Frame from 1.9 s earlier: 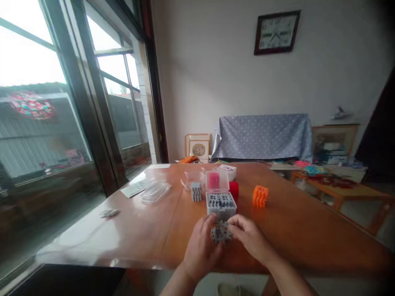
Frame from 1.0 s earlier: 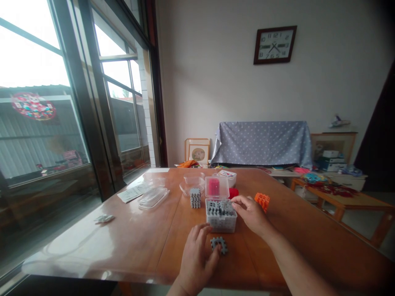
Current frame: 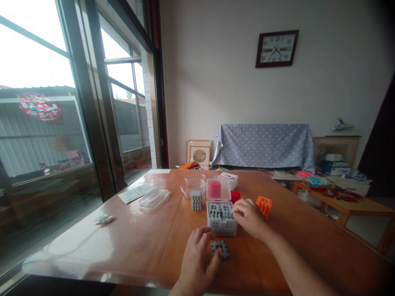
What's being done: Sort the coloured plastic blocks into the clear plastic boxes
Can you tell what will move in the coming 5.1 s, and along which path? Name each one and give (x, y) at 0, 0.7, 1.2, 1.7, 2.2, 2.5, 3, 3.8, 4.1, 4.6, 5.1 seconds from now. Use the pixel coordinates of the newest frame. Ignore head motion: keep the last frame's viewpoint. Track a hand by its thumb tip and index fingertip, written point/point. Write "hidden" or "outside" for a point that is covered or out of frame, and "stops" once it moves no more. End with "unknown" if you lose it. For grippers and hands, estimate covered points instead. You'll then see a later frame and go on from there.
grey plastic waffle block: (220, 249) (220, 249) (220, 249) (222, 250) (235, 215) (230, 207) (228, 209) (228, 212) hidden hidden hidden
left hand: (217, 251)/(218, 240) (214, 254)/(216, 240) (217, 260)/(217, 247) (216, 264)/(223, 247) (212, 250)/(211, 234) (211, 249)/(211, 234) (212, 248)/(212, 235) (211, 248)/(213, 237) stops
right hand: (236, 214)/(234, 218) (233, 212)/(234, 218) (227, 241)/(228, 250) (225, 245)/(222, 245) (241, 214)/(240, 214) (233, 207)/(233, 208) (234, 211)/(232, 212) (234, 212)/(232, 215) (235, 212)/(233, 216) (236, 215)/(227, 215) (235, 212)/(227, 211)

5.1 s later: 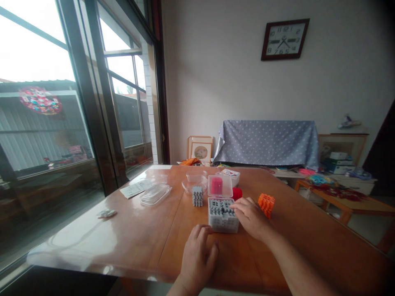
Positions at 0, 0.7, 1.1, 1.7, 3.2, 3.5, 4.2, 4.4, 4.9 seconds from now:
left hand: (213, 243)/(215, 235) (218, 234)/(214, 214) (228, 227)/(219, 208) (225, 222)/(221, 207) (207, 179)/(211, 185) (211, 187)/(215, 192) (215, 212)/(213, 201) (214, 212)/(212, 201) (213, 214)/(212, 201)
right hand: (237, 209)/(228, 208) (242, 214)/(237, 205) (245, 213)/(239, 209) (244, 213)/(238, 209) (241, 214)/(236, 213) (244, 214)/(236, 211) (243, 214)/(236, 209) (237, 216)/(238, 202) (233, 219)/(235, 202)

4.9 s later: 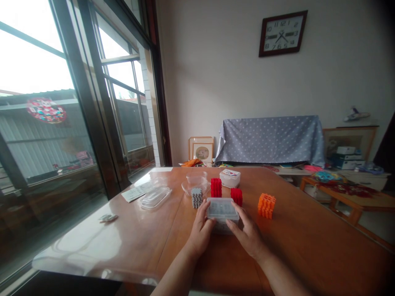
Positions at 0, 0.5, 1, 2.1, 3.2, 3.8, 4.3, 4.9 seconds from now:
left hand: (210, 217)/(210, 203) (217, 225)/(213, 207) stops
right hand: (231, 222)/(233, 203) (230, 223)/(233, 204) (234, 220)/(235, 205) (231, 221)/(229, 225) (234, 222)/(233, 223) (233, 221)/(236, 211) stops

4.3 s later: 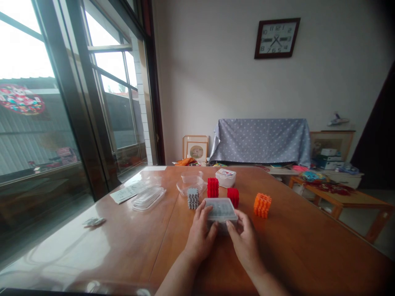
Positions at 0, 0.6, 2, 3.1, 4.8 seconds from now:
clear hinged box of grey blocks: (220, 215) (221, 216) (221, 216) (250, 207) (258, 183)
right hand: (231, 223)/(235, 212) (231, 223)/(235, 211) (236, 220)/(237, 209) (267, 206)/(261, 204) (267, 181)/(267, 183)

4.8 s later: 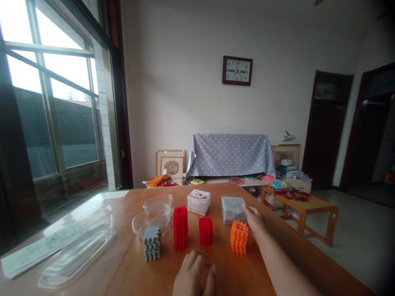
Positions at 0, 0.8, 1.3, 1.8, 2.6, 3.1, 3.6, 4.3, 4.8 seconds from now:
clear hinged box with labelled lid: (199, 202) (199, 202) (199, 202) (199, 202) (198, 204) (198, 203) (198, 203) (204, 191) (199, 175)
left hand: (212, 268)/(211, 271) (211, 265)/(210, 269) (210, 265)/(209, 270) (208, 263)/(207, 271) (203, 260)/(201, 273) (202, 261)/(200, 273) (204, 260)/(200, 275) (202, 261)/(200, 273) (199, 266)/(198, 279)

